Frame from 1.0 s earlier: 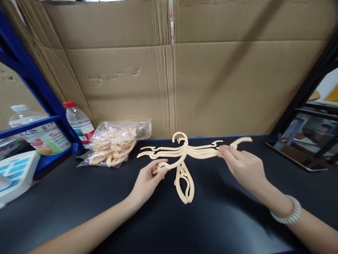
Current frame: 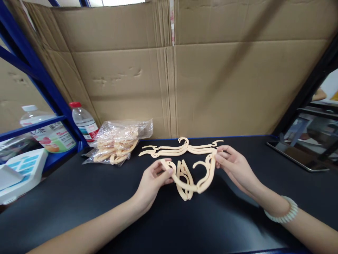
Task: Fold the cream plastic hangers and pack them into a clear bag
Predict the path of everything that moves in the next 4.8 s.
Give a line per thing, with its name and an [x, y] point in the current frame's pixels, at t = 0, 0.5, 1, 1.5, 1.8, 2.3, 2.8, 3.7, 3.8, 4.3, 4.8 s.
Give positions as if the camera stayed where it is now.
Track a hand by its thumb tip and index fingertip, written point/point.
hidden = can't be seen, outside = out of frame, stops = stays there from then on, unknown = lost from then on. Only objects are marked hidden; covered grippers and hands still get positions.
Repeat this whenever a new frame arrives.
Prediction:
cream folding plastic hanger: [196, 182] [188, 185] [186, 182] [203, 173] [198, 176] stops
left hand: [174, 169]/[172, 161] [181, 177]/[180, 170] [180, 178]/[180, 171] [182, 196]/[189, 178] [180, 200]/[191, 187] [179, 193]/[189, 180] [168, 173]/[172, 168] [169, 180]/[175, 182] [169, 180]/[175, 182] [170, 178]/[174, 180] [168, 173]/[171, 174]
right hand: [215, 156]/[216, 152] [201, 189]/[188, 182] [202, 196]/[189, 187] [204, 174]/[195, 167] [202, 190]/[194, 172] [201, 194]/[193, 174] [205, 177]/[200, 169] [204, 196]/[191, 173] [204, 195]/[191, 173] [204, 195]/[193, 171] [216, 154]/[212, 152]

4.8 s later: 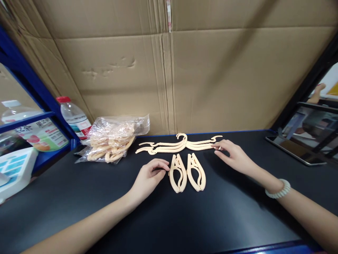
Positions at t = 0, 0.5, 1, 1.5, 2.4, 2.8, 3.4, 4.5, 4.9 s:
cream folding plastic hanger: [185, 147] [185, 147] [187, 149] [192, 137] [184, 145] [185, 145] [190, 158] [185, 176] [187, 185]
left hand: [166, 170]/[169, 172] [166, 171]/[170, 173] [167, 171]/[170, 173] [166, 168]/[165, 161] [166, 163]/[167, 160] [166, 163]/[167, 161] [165, 161]/[165, 158] [179, 172]/[181, 166] [181, 178]/[179, 170]
right hand: [215, 150]/[211, 148] [215, 150]/[208, 146] [212, 152]/[211, 153] [218, 145]/[217, 144] [217, 151]/[211, 148] [226, 147]/[216, 145] [217, 149]/[213, 143] [201, 192]/[187, 180] [202, 194]/[187, 190]

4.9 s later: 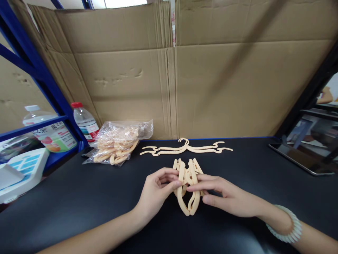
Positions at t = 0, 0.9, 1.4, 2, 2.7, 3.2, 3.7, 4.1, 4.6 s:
cream folding plastic hanger: [177, 178] [176, 176] [174, 175] [171, 175] stops
cream folding plastic hanger: [198, 176] [194, 175] [191, 175] [188, 174] stops
cream folding plastic hanger: [188, 189] [212, 175] [206, 174] stops
cream folding plastic hanger: [186, 147] [186, 147] [186, 147] [186, 147] [189, 150] [196, 136] [184, 149] stops
left hand: [182, 182]/[180, 174] [191, 229]/[202, 193] unknown
right hand: [202, 198]/[187, 193] [212, 194]/[207, 177] [208, 194]/[201, 172] [219, 154]/[214, 149] [215, 156]/[214, 158] [221, 149]/[220, 149] [217, 157]/[212, 156] [226, 155]/[214, 153] [221, 156]/[213, 150]

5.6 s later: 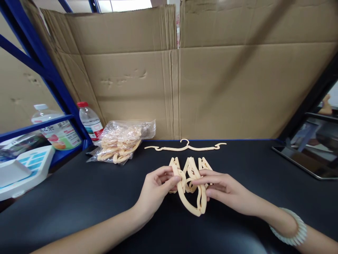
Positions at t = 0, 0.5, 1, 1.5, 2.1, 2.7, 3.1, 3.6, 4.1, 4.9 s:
cream folding plastic hanger: [174, 175] [174, 175] [174, 175] [174, 175] [174, 175] [174, 175] [173, 172] [171, 168] [170, 166] [170, 166]
cream folding plastic hanger: [191, 175] [191, 175] [191, 175] [191, 175] [191, 175] [191, 175] [190, 172] [187, 168] [185, 166] [185, 166]
cream folding plastic hanger: [208, 173] [208, 173] [208, 173] [208, 173] [208, 173] [208, 173] [206, 173] [203, 169] [201, 166] [201, 166]
cream folding plastic hanger: [192, 189] [190, 186] [191, 189] [218, 167] [226, 173] [226, 173] [220, 172] [219, 169] [218, 166] [218, 166]
cream folding plastic hanger: [187, 147] [187, 147] [187, 147] [187, 147] [187, 147] [187, 147] [187, 147] [187, 147] [187, 146] [204, 130]
left hand: [181, 177]/[180, 173] [184, 182]/[190, 169] [184, 182]/[185, 178] [180, 187]/[186, 174] [183, 201]/[195, 192] [183, 205]/[194, 191] [189, 232]/[196, 186] unknown
right hand: [204, 193]/[192, 189] [204, 201]/[189, 182] [207, 214]/[190, 192] [216, 166]/[208, 160] [222, 179]/[216, 169] [223, 188]/[213, 162] [209, 207]/[200, 173] unknown

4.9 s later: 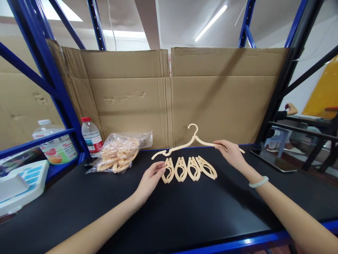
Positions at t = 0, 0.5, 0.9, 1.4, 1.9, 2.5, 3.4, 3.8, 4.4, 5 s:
cream folding plastic hanger: [168, 171] [168, 171] [168, 171] [168, 171] [168, 171] [168, 171] [168, 171] [167, 170] [161, 157] [162, 156]
cream folding plastic hanger: [181, 170] [181, 170] [181, 170] [181, 170] [181, 170] [181, 170] [181, 170] [180, 170] [172, 156] [173, 154]
cream folding plastic hanger: [194, 169] [194, 169] [194, 169] [194, 169] [194, 169] [194, 169] [194, 169] [194, 169] [188, 161] [183, 154]
cream folding plastic hanger: [207, 168] [207, 168] [207, 168] [207, 168] [207, 168] [207, 168] [207, 168] [206, 168] [199, 160] [193, 153]
cream folding plastic hanger: [194, 138] [181, 156] [180, 157] [180, 157] [185, 185] [184, 185] [222, 166] [219, 166] [210, 159] [203, 153]
left hand: [166, 167]/[165, 163] [170, 170]/[168, 163] [163, 164]/[160, 163] [162, 165]/[160, 164] [175, 175]/[175, 175] [180, 181]/[179, 175] [174, 184]/[180, 178] [182, 197]/[183, 177] [181, 174]/[176, 159] [160, 164]/[167, 157]
right hand: [217, 146]/[213, 145] [208, 158]/[200, 158] [211, 156]/[206, 155] [205, 157]/[203, 152] [195, 166]/[194, 165] [186, 183]/[186, 185] [224, 160]/[217, 160] [210, 183]/[203, 165] unknown

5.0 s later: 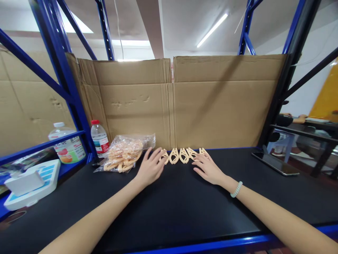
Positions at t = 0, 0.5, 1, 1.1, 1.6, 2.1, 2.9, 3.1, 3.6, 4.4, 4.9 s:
cream folding plastic hanger: [204, 155] [204, 155] [204, 155] [204, 155] [204, 155] [204, 155] [204, 155] [204, 155] [209, 157] [216, 193] [198, 178]
clear plastic bag: [133, 143] [134, 144] [189, 178] [192, 181] [190, 188] [191, 197] [190, 186] [190, 186] [190, 181] stops
left hand: [163, 164]/[169, 158] [145, 151]/[148, 151] [177, 191]/[181, 195] [179, 200]/[185, 198] [172, 173]/[170, 164] [174, 172]/[172, 162] [171, 166]/[170, 158] [179, 187]/[184, 172] [179, 196]/[191, 196] [183, 200]/[196, 198] [183, 200]/[193, 201]
right hand: [195, 168]/[192, 166] [197, 162]/[194, 162] [206, 151]/[203, 154] [204, 154]/[203, 158] [197, 162]/[196, 164] [194, 163]/[196, 165] [202, 154]/[200, 155] [212, 153]/[205, 149] [216, 157]/[208, 155] [233, 201]/[225, 197] [199, 195]/[199, 199]

